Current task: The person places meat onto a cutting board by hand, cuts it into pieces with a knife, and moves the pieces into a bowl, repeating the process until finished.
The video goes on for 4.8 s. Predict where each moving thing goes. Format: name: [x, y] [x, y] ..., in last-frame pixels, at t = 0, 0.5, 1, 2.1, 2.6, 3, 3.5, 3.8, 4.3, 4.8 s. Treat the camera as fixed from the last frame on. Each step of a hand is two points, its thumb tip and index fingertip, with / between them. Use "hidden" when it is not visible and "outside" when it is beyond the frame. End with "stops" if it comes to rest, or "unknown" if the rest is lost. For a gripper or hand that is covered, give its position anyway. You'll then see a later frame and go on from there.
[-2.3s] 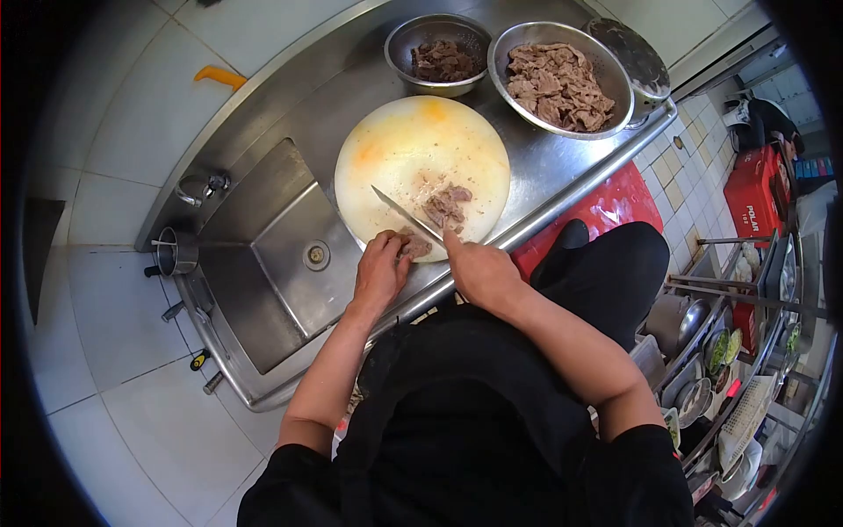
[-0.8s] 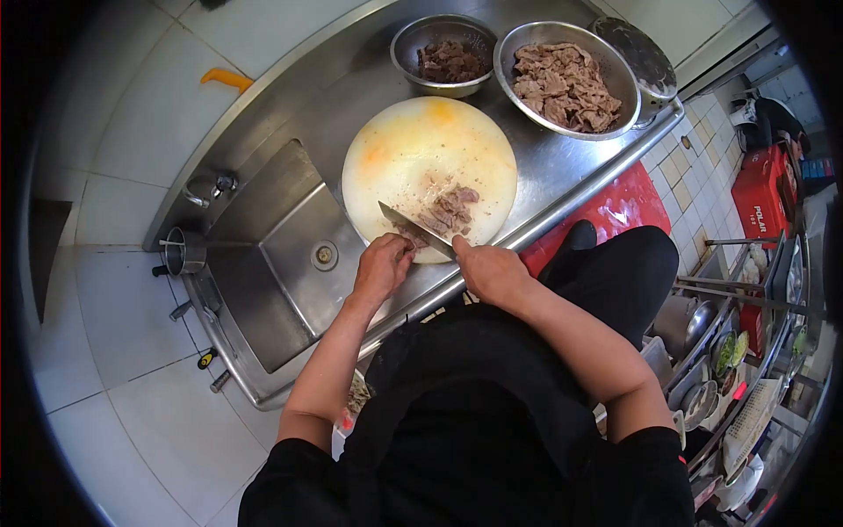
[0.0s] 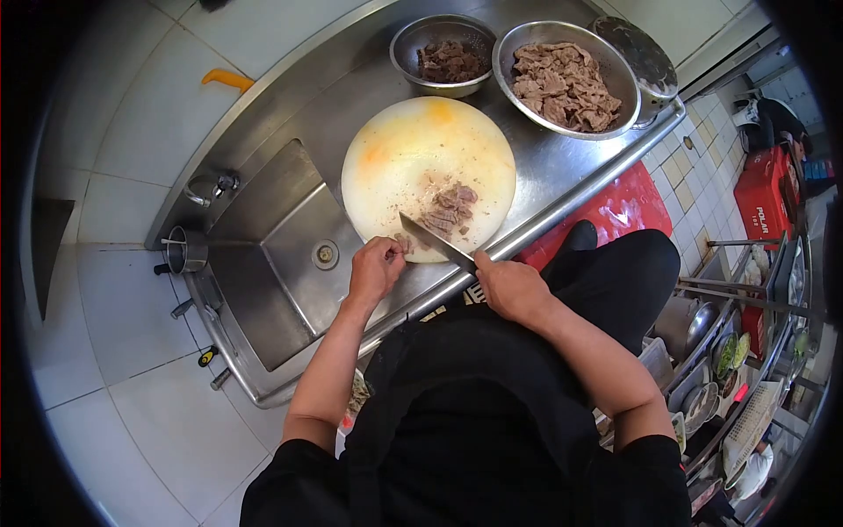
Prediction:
steel cleaver knife: [444, 248] [497, 180] [498, 178] [501, 178] [495, 177] [494, 181] [504, 187] [502, 181] [509, 172] [495, 185]
sliced portion of cooked meat: [435, 221] [448, 211] [454, 209] [440, 212] [416, 188] hidden hidden hidden hidden hidden
small piece of cooked meat: hidden hidden hidden hidden hidden hidden hidden [530, 62] [529, 103] [442, 236]
left hand: [401, 256]/[399, 251] [443, 231]/[433, 193] [466, 214]/[463, 201] [450, 221]/[447, 200] [439, 198]/[433, 188] [494, 56]/[479, 26] [546, 88]/[550, 78] [534, 60]/[534, 63] [529, 97]/[532, 93] [436, 252]/[447, 235]
right hand: [487, 274]/[488, 269] [530, 209]/[535, 203] [528, 207]/[531, 198] [545, 209]/[536, 201] [534, 203]/[531, 198] [534, 210]/[527, 204] [540, 214]/[528, 203] [543, 217]/[530, 201] [549, 204]/[539, 197] [531, 216]/[532, 210]

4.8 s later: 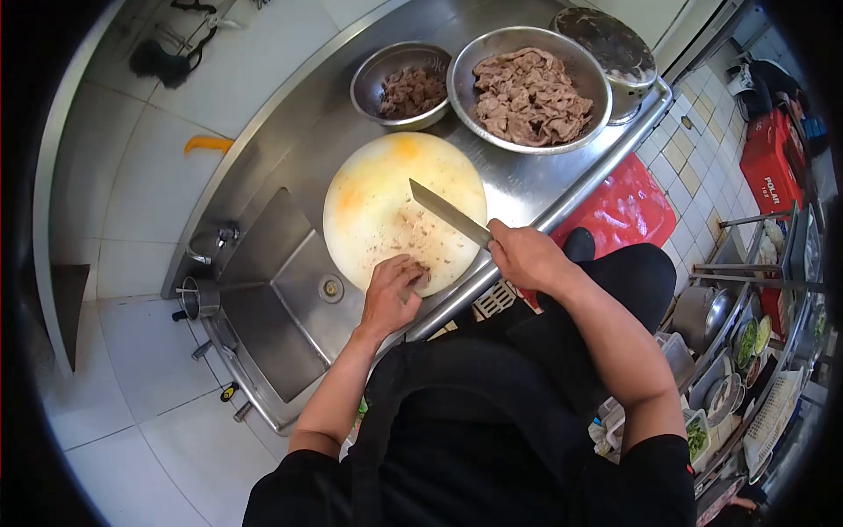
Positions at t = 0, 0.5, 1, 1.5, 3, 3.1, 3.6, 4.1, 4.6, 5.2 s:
steel cleaver knife: [458, 220] [424, 271] [434, 281] [428, 255] [415, 272] [422, 286] [419, 275] [473, 213] stops
small piece of cooked meat: [418, 274] [417, 273] [421, 270] [419, 273] [415, 272] [416, 269] [415, 270] [423, 256] [404, 200] hidden
left hand: [414, 289]/[422, 272] [418, 279]/[411, 269] [420, 278]/[414, 265] [421, 277]/[415, 268] [406, 284]/[404, 277] [406, 283]/[405, 275] [409, 287]/[411, 279] [421, 266]/[439, 230] [406, 203]/[408, 189] [505, 120]/[500, 94]
right hand: [497, 247]/[500, 240] [466, 311]/[468, 299] [484, 320]/[482, 311] [470, 291]/[469, 280] [459, 307]/[461, 299] [467, 320]/[469, 313] [463, 304]/[463, 293] [505, 238]/[513, 229] [505, 237]/[510, 227] [514, 237]/[507, 225]

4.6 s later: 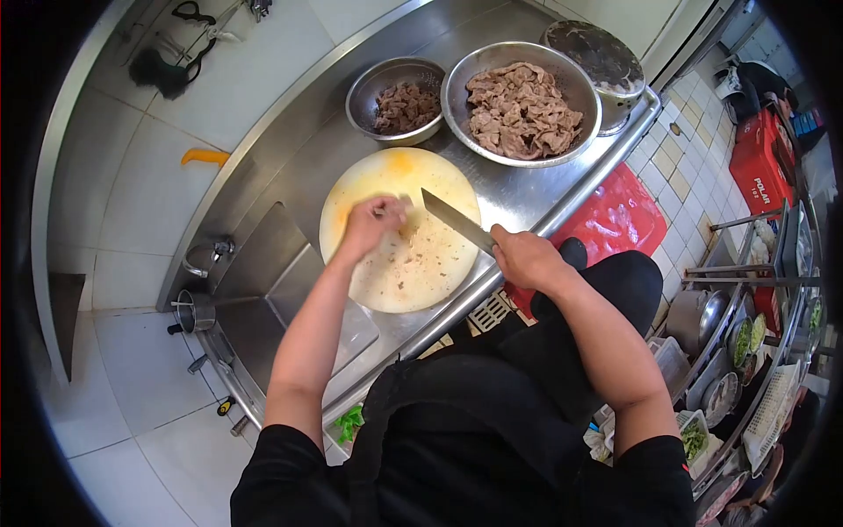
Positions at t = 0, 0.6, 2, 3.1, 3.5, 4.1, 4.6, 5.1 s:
steel cleaver knife: [465, 228] [464, 222] [461, 220] [462, 218] [431, 251] [436, 254] [425, 255] [405, 275]
large piece of cooked meat: hidden hidden [481, 94] [413, 264] [404, 271] [399, 267] [403, 270] [407, 262]
left hand: [402, 217]/[403, 204] [497, 134]/[492, 108] [462, 76]/[486, 77] [410, 280]/[408, 266] [412, 296]/[387, 260] [391, 292]/[381, 272] [388, 281]/[376, 274] [394, 282]/[383, 271]
right hand: [499, 249]/[504, 240] [508, 249]/[501, 238] [507, 250]/[498, 238] [495, 240]/[501, 234] [468, 269]/[475, 262] [470, 271]/[478, 264] [464, 280]/[470, 271] [447, 303]/[447, 296]

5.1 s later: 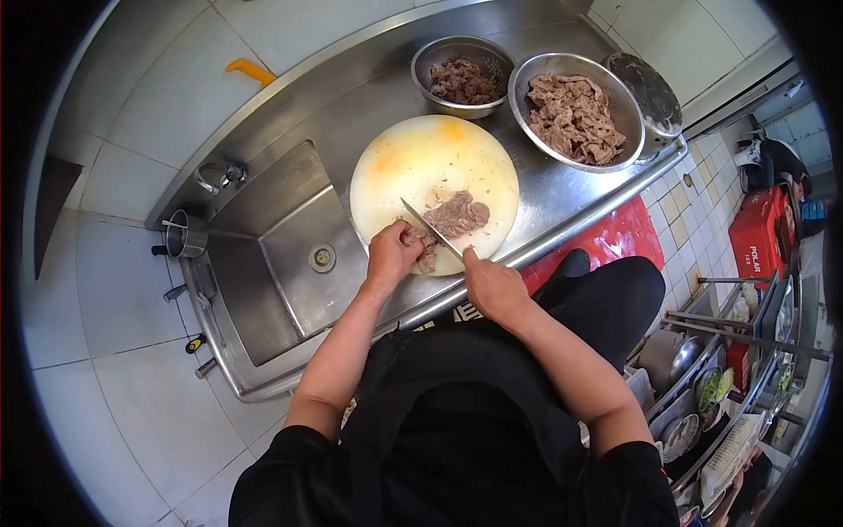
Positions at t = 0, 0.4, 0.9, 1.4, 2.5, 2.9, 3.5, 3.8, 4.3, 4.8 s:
steel cleaver knife: [439, 236] [474, 246] [420, 225] [453, 245] [449, 260] [412, 238] [429, 252] [447, 266] [429, 251] [424, 257]
large piece of cooked meat: [437, 227] [421, 225] [414, 235] [411, 242] [416, 238] [412, 247] [421, 247] stops
left hand: [420, 243]/[410, 230] [407, 227]/[398, 227] [414, 250]/[405, 234] [409, 251]/[403, 236] [409, 253]/[403, 238] [408, 255]/[403, 241] [410, 253]/[406, 241] [409, 259]/[407, 245] stops
right hand: [475, 273]/[476, 266] [503, 278]/[510, 273] [454, 259]/[456, 254] [487, 284]/[490, 279] [480, 297]/[485, 288] [448, 270]/[451, 266] [463, 286]/[467, 280] [483, 299]/[485, 293] [463, 287]/[468, 280] [455, 285]/[462, 279]

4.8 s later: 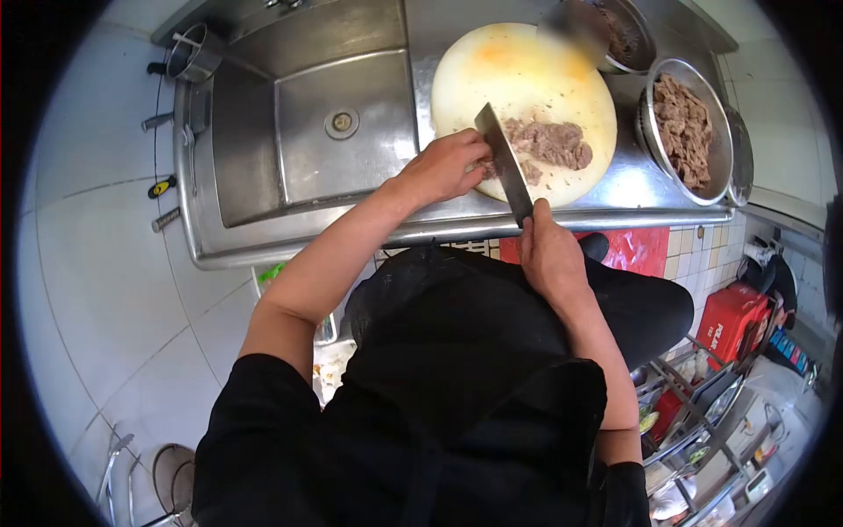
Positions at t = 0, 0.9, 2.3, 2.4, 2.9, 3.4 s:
steel cleaver knife: [508, 174] [530, 175] [499, 170] [501, 166] [610, 168] [606, 173]
large piece of cooked meat: [493, 163] [488, 165] [522, 151] [526, 149] [542, 147] [542, 141]
left hand: [484, 171]/[489, 155] [479, 174]/[484, 161] [478, 174]/[484, 162] [478, 179]/[482, 168] [527, 153]/[532, 121] [500, 115]/[499, 107]
right hand: [531, 222]/[539, 219] [545, 219]/[552, 217] [525, 224]/[528, 217] [526, 215]/[530, 209] [617, 213]/[622, 211] [615, 219]/[617, 218]

